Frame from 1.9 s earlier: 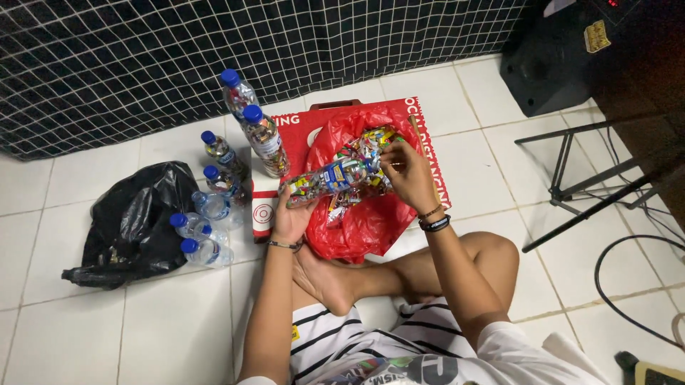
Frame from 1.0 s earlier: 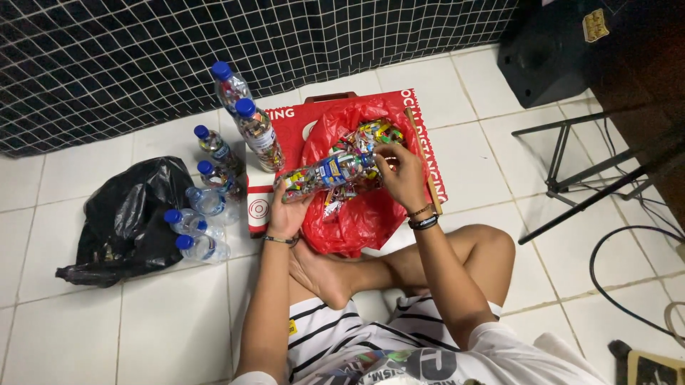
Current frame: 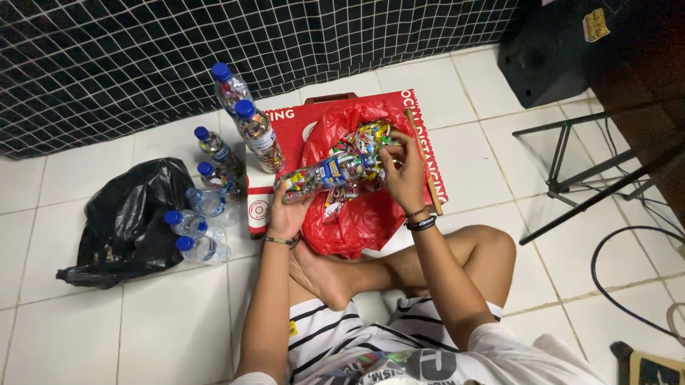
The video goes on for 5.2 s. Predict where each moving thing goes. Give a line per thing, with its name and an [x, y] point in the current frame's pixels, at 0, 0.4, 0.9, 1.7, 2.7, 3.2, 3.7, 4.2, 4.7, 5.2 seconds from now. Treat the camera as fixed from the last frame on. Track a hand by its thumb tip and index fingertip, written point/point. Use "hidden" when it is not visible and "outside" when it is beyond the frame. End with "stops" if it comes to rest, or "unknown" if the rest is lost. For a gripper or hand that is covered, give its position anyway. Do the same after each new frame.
right hand: [385, 150]/[394, 134] [379, 157]/[372, 153] [375, 154]/[358, 161] [384, 158]/[382, 149] [376, 162]/[376, 155] [375, 162]/[374, 157] [364, 151]/[358, 163] [378, 155]/[375, 168] [372, 162]/[382, 158] [369, 159]/[354, 172]

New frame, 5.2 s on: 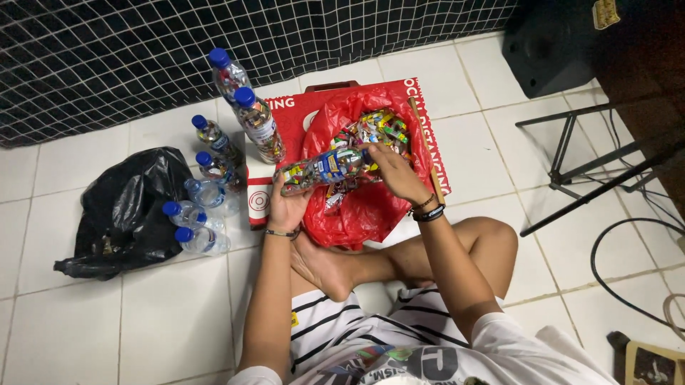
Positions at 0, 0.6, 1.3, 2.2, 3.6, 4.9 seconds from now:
right hand: [369, 150]/[354, 162] [386, 142]/[386, 143] [353, 179]/[351, 179] [375, 153]/[375, 144] [387, 162]/[372, 163] [376, 150]/[376, 142]

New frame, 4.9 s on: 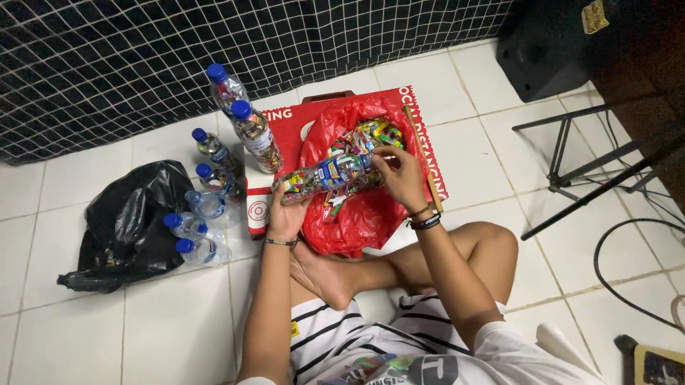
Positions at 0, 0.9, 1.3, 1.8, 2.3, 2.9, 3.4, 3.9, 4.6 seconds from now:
white and red wrapper strip: hidden hidden hidden hidden hidden hidden [381, 141] [369, 158] [368, 161]
right hand: [373, 158]/[373, 150] [354, 183]/[355, 182] [376, 166]/[372, 154] [373, 165]/[369, 156] [373, 156]/[375, 146] [374, 159]/[367, 159] [371, 155]/[372, 165] [374, 157]/[374, 147] [376, 156]/[372, 151]

